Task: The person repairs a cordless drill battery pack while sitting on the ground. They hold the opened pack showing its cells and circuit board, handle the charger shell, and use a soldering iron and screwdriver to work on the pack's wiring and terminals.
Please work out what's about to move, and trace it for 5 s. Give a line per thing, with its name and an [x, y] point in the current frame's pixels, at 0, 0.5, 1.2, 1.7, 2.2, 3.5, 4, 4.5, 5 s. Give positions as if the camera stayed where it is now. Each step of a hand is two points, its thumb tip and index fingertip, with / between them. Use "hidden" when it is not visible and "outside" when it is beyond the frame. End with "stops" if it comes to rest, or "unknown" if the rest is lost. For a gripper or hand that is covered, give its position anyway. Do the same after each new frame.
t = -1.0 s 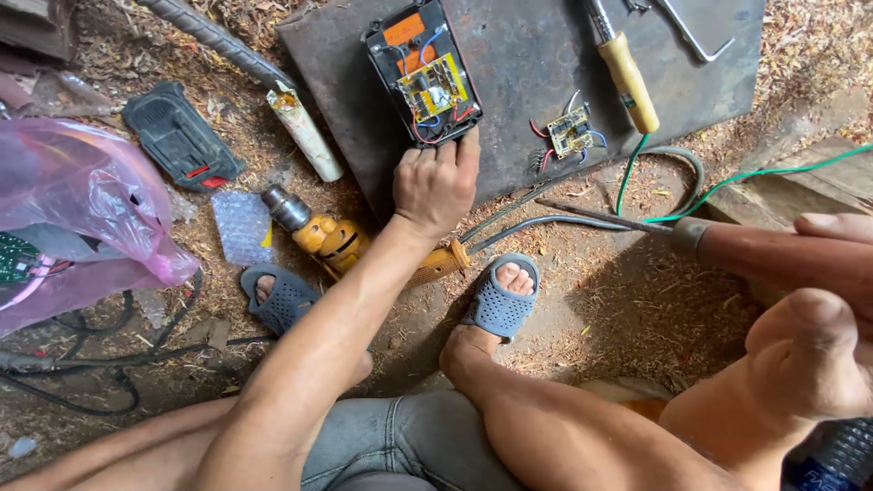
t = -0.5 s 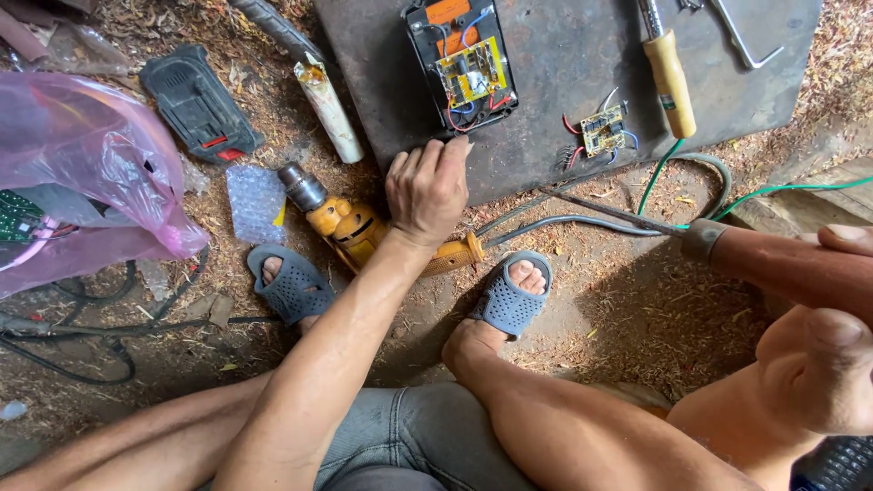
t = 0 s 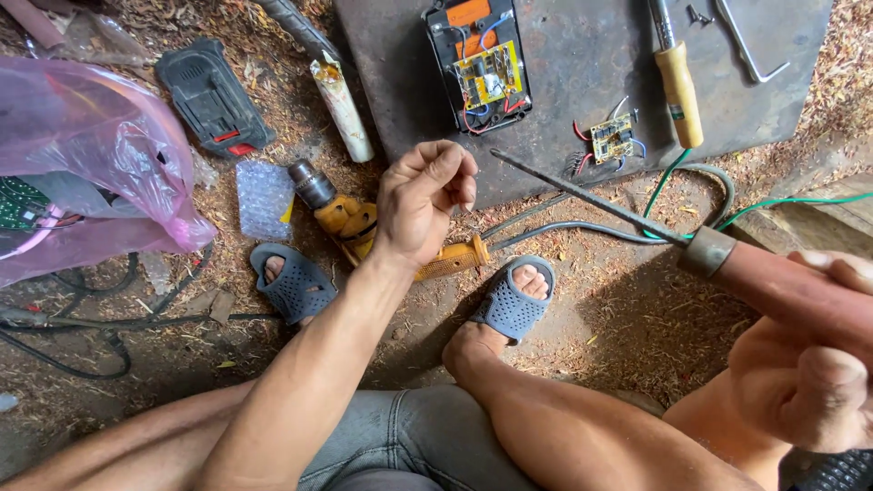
long screwdriver with reddish wooden handle: [743, 270] [708, 265] [659, 279] [683, 270] [701, 264] hidden [504, 286] [563, 274] [552, 240]
left hand: [450, 152]/[460, 158] [442, 139]/[461, 142] [437, 127]/[455, 135] [460, 123]/[478, 127] [483, 131]/[497, 114] [460, 140]/[476, 134] [528, 202]/[519, 140] [544, 160]/[580, 89] [582, 207]/[626, 120]
right hand: [853, 367]/[841, 286] [786, 345]/[823, 283] [697, 345]/[770, 350] [745, 369]/[829, 342] outside/[844, 253] unknown

